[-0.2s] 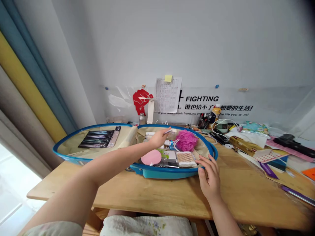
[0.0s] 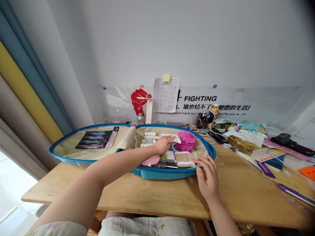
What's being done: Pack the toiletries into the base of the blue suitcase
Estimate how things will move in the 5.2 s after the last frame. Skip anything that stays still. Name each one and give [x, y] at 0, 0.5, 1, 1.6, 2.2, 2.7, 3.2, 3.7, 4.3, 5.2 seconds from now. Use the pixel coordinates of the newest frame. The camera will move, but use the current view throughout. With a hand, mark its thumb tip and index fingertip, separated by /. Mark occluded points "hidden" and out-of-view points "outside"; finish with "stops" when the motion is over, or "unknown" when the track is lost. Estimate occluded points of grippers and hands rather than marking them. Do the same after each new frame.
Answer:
white soft packet: [172, 139] [168, 141] [166, 143] stops
black toothbrush multipack: [97, 139] [97, 139] [97, 139] [100, 139] [93, 135] [138, 134] [148, 145] [148, 147] stops
left hand: [173, 143]/[175, 137] [178, 155]/[175, 145] [177, 149]/[175, 142] [101, 151]/[104, 134] [95, 136]/[97, 131] [125, 137]/[139, 130] [136, 145]/[149, 142] [147, 146]/[149, 139] [137, 143]/[139, 135] [108, 168]/[112, 155]
right hand: [198, 168]/[193, 161] [198, 168]/[194, 162] [198, 167]/[194, 161] [198, 168]/[193, 162] [199, 167]/[194, 161] [198, 167]/[194, 161] [199, 167]/[194, 162] [199, 167]/[193, 161] [199, 167]/[194, 161] [200, 172]/[203, 167]

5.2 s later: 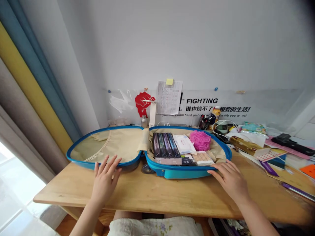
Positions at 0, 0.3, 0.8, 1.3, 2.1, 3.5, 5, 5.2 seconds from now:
blue suitcase: [147, 150] [160, 150] [170, 150] stops
white soft packet: [184, 144] [184, 144] [184, 144] [184, 144] [184, 144] [184, 144] [200, 139] [200, 139]
black toothbrush multipack: [166, 147] [166, 147] [166, 147] [184, 146] [192, 134] [130, 140] stops
left hand: [118, 168]/[121, 156] [137, 172]/[139, 158] [125, 163]/[129, 151] [109, 156]/[113, 147] [113, 159]/[115, 149] [115, 159]/[119, 151] stops
right hand: [208, 171]/[210, 167] [228, 173]/[229, 167] [228, 158]/[228, 154] [200, 151]/[203, 149] [213, 130]/[211, 132] [133, 139]/[135, 135] [196, 146]/[202, 136] [197, 145]/[201, 135]

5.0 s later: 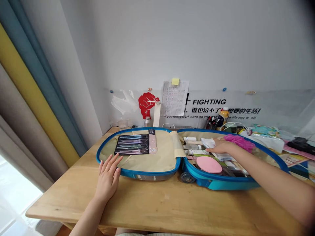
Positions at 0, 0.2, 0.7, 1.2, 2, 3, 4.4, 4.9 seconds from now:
white soft packet: [211, 144] [210, 143] [199, 126] [122, 155] [122, 161] [128, 158] stops
pink oval sponge: [209, 165] [209, 165] [209, 165] [209, 165] [209, 165] [210, 164] [146, 161] [149, 159]
left hand: [117, 167]/[122, 157] [118, 167]/[122, 157] [118, 167]/[122, 155] [118, 167]/[114, 152] [118, 166]/[117, 152] stops
right hand: [206, 151]/[211, 140] [207, 150]/[210, 139] [199, 132]/[201, 120] [125, 162]/[120, 152] [118, 165]/[115, 159] [220, 173]/[201, 157] [144, 167]/[146, 162] [190, 128]/[193, 127]

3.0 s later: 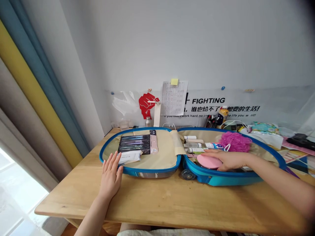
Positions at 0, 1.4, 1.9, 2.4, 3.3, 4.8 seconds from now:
pink oval sponge: [209, 161] [148, 159] [150, 157] stops
magenta bath pouf: [235, 143] [235, 143] [235, 143] [172, 140] [119, 138] [116, 145]
right hand: [220, 169]/[201, 155] [146, 165]/[148, 160] [189, 127]/[193, 125] unknown

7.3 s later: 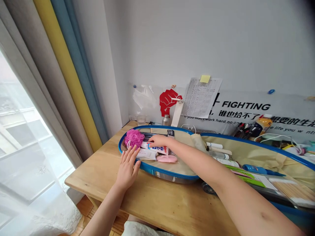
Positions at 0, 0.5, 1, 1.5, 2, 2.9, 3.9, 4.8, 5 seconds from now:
small blue bottle: [258, 170] [258, 170] [258, 170] [254, 169] [255, 155] [145, 148] [147, 151] stops
right hand: [149, 147]/[149, 144] [147, 146]/[143, 141] [222, 135]/[220, 136] [250, 167]/[250, 166] [256, 161]/[252, 156] [146, 152]/[145, 145] [217, 152]/[218, 152] [227, 158]/[219, 149] [228, 157]/[218, 149]

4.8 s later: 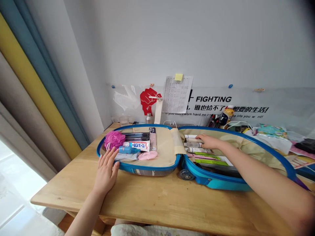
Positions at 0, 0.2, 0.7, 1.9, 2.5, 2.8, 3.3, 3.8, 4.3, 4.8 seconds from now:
slim beige tube: [195, 140] [195, 140] [194, 129] [135, 139] stops
small white-capped bottle: [199, 150] [199, 150] [199, 150] [199, 150] [199, 150] [195, 149] [184, 123] [129, 132] [129, 135] [131, 134]
right hand: [201, 146]/[195, 139] [202, 145]/[195, 140] [199, 130]/[196, 128] [167, 119]/[167, 121] [194, 148]/[192, 144] [191, 153]/[190, 150] [181, 128]/[179, 126] [126, 135]/[127, 132] [128, 135]/[130, 132] [174, 121]/[174, 123]

